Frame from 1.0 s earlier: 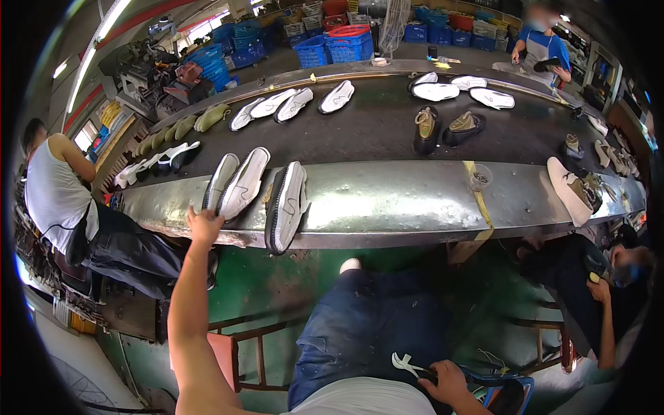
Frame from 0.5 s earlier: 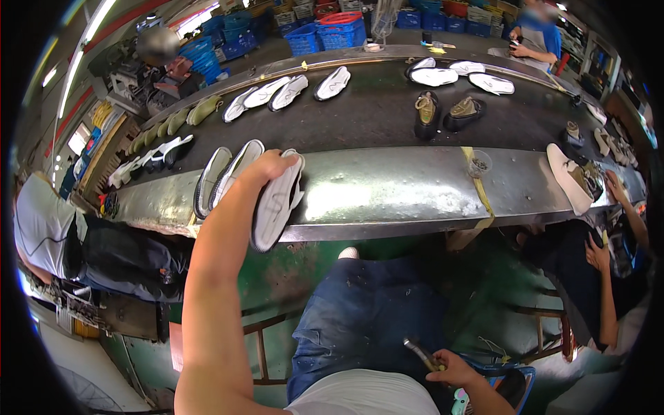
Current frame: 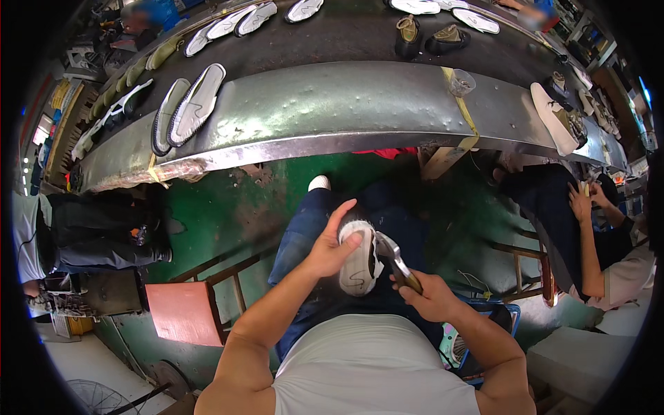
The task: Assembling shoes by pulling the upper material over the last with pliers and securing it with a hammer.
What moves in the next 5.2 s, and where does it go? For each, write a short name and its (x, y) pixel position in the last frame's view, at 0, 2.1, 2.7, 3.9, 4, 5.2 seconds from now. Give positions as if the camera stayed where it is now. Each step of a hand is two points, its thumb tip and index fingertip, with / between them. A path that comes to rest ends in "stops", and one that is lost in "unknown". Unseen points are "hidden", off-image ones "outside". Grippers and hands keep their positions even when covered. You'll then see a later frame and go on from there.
metal lasting pliers: (397, 261) (405, 306) (406, 236) (384, 272) (380, 273) (394, 240)
black loafer on last: (358, 257) (363, 235) (371, 255) (378, 255) stops
left hand: (360, 238)/(351, 202) (369, 260)/(341, 203) (368, 236)/(367, 231) (348, 245)/(366, 248) (346, 243)/(362, 247) (362, 266)/(347, 246)
right hand: (402, 290)/(395, 277) (400, 308)/(406, 283) (384, 265)/(395, 258) (401, 290)/(407, 283) (394, 292)/(400, 285) (401, 258)/(409, 255)

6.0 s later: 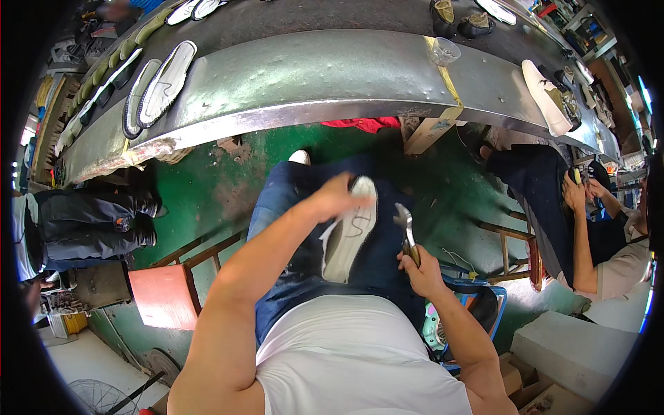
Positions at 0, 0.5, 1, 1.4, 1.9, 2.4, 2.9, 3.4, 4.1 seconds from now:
metal lasting pliers: (408, 232) (375, 234) (364, 227) (373, 237) (372, 209) (368, 252) (378, 264) (382, 274) (398, 239)
black loafer on last: (349, 230) (357, 228) (348, 226) (352, 228) (355, 230) (352, 229) (359, 231) (358, 232) (323, 180)
left hand: (374, 196)/(360, 178) (349, 222)/(340, 227) (334, 203)/(345, 202) (355, 208)/(353, 199) (366, 215)/(350, 207) (365, 215)/(342, 207) (362, 233)/(348, 203) (352, 258)/(331, 220) (303, 207)/(301, 170)
right hand: (405, 257)/(402, 253) (385, 259)/(379, 257) (372, 247)/(380, 247) (370, 254)/(367, 259) (383, 225)/(391, 231) (387, 265)/(386, 245) (395, 276)/(400, 273) (398, 286)/(401, 282) (400, 248)/(395, 259)

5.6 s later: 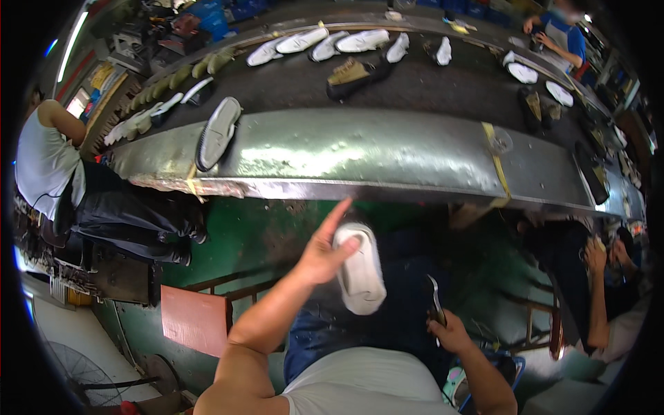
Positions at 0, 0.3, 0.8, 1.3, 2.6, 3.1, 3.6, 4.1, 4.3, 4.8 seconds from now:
metal lasting pliers: (437, 305) (414, 305) (412, 280) (415, 289) (429, 275) (435, 296) (405, 322) (413, 308) (415, 300) (425, 287)
black loafer on last: (359, 266) (387, 290) (388, 292) (391, 293) (394, 298) (403, 298) (403, 301) (402, 293) (405, 294) (410, 292)
left hand: (360, 240)/(347, 201) (387, 266)/(384, 243) (390, 263)/(391, 244) (400, 269)/(398, 247) (380, 310)/(393, 281) (385, 325)/(386, 285) (382, 303)/(385, 293) (380, 294)/(379, 282) (391, 303)/(390, 281) (398, 308)/(409, 285)
right hand: (430, 319)/(429, 318) (413, 329)/(413, 323) (414, 300)/(417, 296) (420, 317)/(423, 310) (414, 303)/(422, 293) (432, 320)/(438, 312) (424, 338)/(429, 331) (421, 331)/(425, 307) (424, 318)/(428, 306) (431, 294)/(435, 293)

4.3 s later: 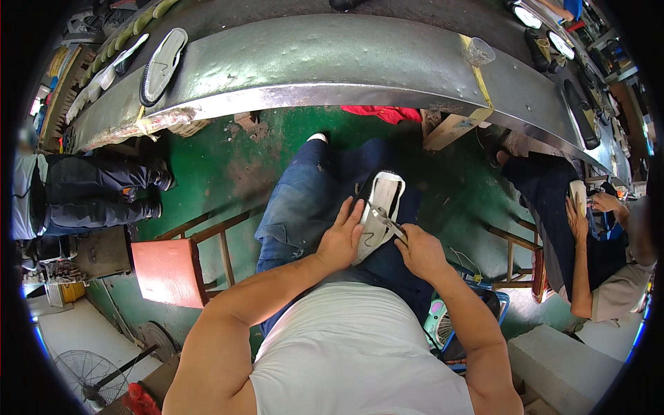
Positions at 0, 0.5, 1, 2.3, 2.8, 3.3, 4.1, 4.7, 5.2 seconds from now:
metal lasting pliers: (388, 222) (398, 207) (428, 221) (370, 223) (391, 227) (403, 238) (388, 261) (390, 214) (400, 244)
black loafer on last: (377, 216) (381, 214) (378, 206) (362, 212) (370, 214) (368, 214) (376, 220) (373, 214) (370, 217)
left hand: (360, 226)/(358, 200) (369, 231)/(380, 205) (353, 241)/(353, 186) (350, 200)/(353, 190) (365, 211)/(365, 182) (363, 211)/(362, 186) (364, 247)/(354, 212) (367, 242)/(348, 204) (353, 257)/(342, 225)
right hand: (399, 243)/(403, 230) (405, 214)/(411, 215) (416, 245)/(418, 237) (370, 246)/(374, 242) (403, 242)/(388, 246) (405, 255)/(402, 256) (403, 269)/(405, 278) (397, 235)/(400, 243) (406, 265)/(410, 265)

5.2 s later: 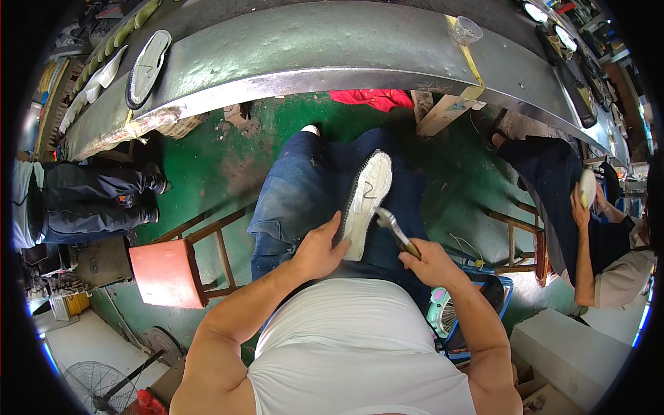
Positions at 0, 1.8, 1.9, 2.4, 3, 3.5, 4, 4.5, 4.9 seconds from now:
metal lasting pliers: (396, 231) (382, 198) (384, 198) (416, 224) (416, 213) (413, 185) (408, 189) (404, 192) (400, 195)
black loafer on last: (364, 205) (371, 206) (373, 204) (352, 193) outside outside stops
left hand: (348, 246)/(335, 214) (366, 214)/(350, 195) (367, 218)/(347, 194) (331, 217)/(329, 185) outside outside outside outside outside
right hand: (403, 253)/(408, 253) (393, 216)/(403, 219) (388, 221)/(401, 225) (418, 231)/(409, 239) (423, 220)/(410, 231) (420, 184)/(405, 197) (408, 185)/(400, 202) (411, 183)/(401, 200) (409, 189)/(394, 207)

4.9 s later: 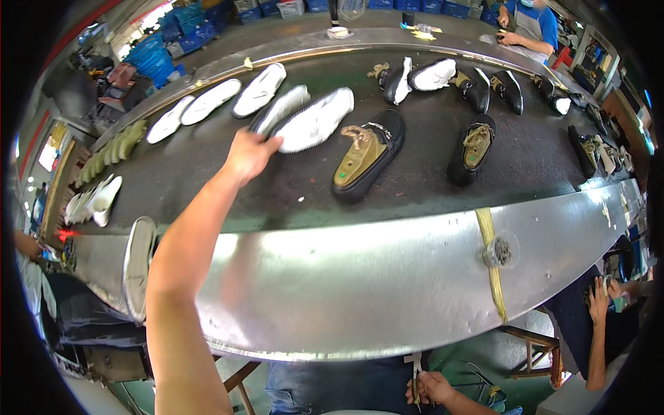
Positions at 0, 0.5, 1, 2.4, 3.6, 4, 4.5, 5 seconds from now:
metal lasting pliers: (415, 376) (413, 390) (413, 390) (385, 404) (427, 366) outside outside (400, 400)
black loafer on last: (313, 120) (219, 336) (259, 368) outside (383, 394) (383, 406) (381, 398) (387, 402)
black loafer on last: (280, 112) (180, 255) (185, 267) stops
left hand: (281, 138)/(265, 144) (225, 322)/(194, 284) (278, 284)/(263, 242) (364, 401)/(367, 378) (354, 373)/(350, 362) outside/(369, 389) (352, 395)/(358, 382) (372, 408)/(376, 391)
right hand: (423, 371)/(408, 385) (420, 393)/(406, 402) (418, 396)/(407, 401) outside/(403, 413) (406, 392)/(413, 385) outside outside (411, 414)/(415, 405)

